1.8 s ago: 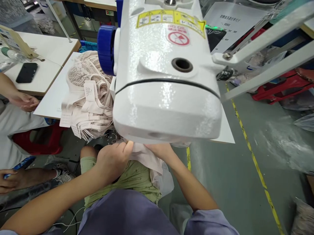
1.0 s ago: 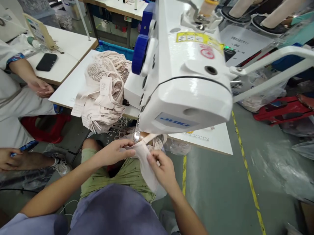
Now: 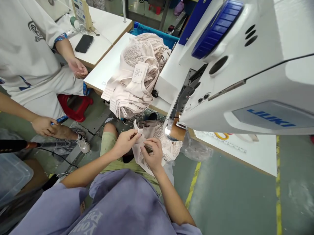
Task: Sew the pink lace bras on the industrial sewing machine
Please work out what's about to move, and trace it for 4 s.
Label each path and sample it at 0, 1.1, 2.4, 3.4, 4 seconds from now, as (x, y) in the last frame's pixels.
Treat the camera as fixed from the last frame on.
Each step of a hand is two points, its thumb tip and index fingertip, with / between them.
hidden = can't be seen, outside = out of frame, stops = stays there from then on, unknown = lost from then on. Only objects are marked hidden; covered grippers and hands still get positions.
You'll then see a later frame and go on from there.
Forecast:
pink lace bra: (145, 151) (156, 160) (153, 158) (160, 160) (176, 165)
scissors with red and yellow handles: (223, 136) (212, 134) (163, 161) (212, 132) (223, 133)
left hand: (142, 135)/(141, 140) (153, 139)/(149, 146) (155, 140)/(153, 146) (150, 136)/(152, 137) (179, 148)/(169, 156)
right hand: (142, 145)/(142, 141) (211, 134)/(213, 128) (159, 164)/(162, 153) (208, 134)/(211, 129) (186, 150)/(176, 149)

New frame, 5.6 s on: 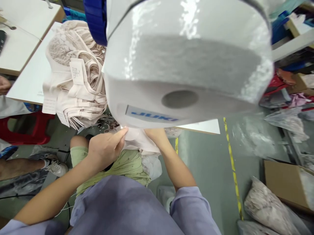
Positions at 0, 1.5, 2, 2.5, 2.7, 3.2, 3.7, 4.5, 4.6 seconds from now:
pink lace bra: (140, 140) (137, 144) (127, 173) (126, 176) (130, 188) (125, 169) (129, 180) (117, 191) (115, 209)
pink bra strap: hidden hidden hidden hidden hidden (181, 87) (171, 85) (188, 104) (194, 114)
left hand: (124, 137)/(127, 131) (121, 139)/(127, 135) (125, 169)/(125, 162) (118, 165)/(119, 167) (115, 209)/(114, 218) (115, 160)/(113, 148) (128, 159)/(129, 163) (120, 185)/(122, 180) (111, 223)/(124, 198)

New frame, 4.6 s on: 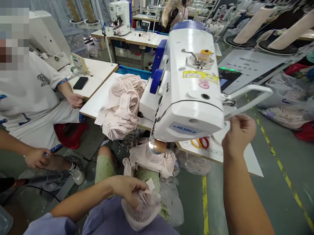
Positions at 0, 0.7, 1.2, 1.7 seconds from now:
pink lace bra: (141, 208) (132, 199) (140, 195) (143, 184)
pink bra strap: (219, 141) (147, 180) (155, 163) (160, 163)
left hand: (139, 216)/(148, 203) (148, 186)/(136, 187) (151, 172)/(140, 179) (152, 170)/(144, 178)
right hand: (232, 118)/(233, 118) (153, 180)/(153, 180) (158, 163)/(156, 164) (153, 171)/(148, 170)

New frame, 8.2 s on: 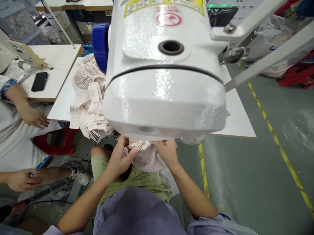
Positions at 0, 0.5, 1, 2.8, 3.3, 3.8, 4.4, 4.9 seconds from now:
pink lace bra: (144, 154) (144, 151) (147, 148) (107, 179) (107, 176) (108, 174) (94, 162) (99, 169)
pink bra strap: hidden hidden (161, 123) (74, 172) hidden hidden (104, 154) (107, 171)
left hand: (136, 147)/(134, 137) (142, 147)/(132, 136) (146, 146)/(133, 136) (19, 155)/(28, 157) unknown

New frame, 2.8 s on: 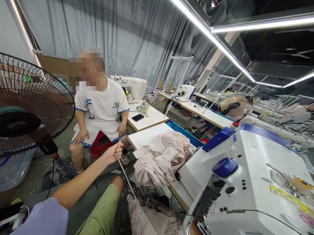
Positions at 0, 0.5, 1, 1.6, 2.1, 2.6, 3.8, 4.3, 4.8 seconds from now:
pink lace bra: (142, 221) (141, 218) (139, 216) (137, 190) (142, 203) (137, 215) hidden hidden (154, 227)
pink bra strap: (128, 181) hidden hidden (149, 195) (146, 215) hidden hidden hidden hidden

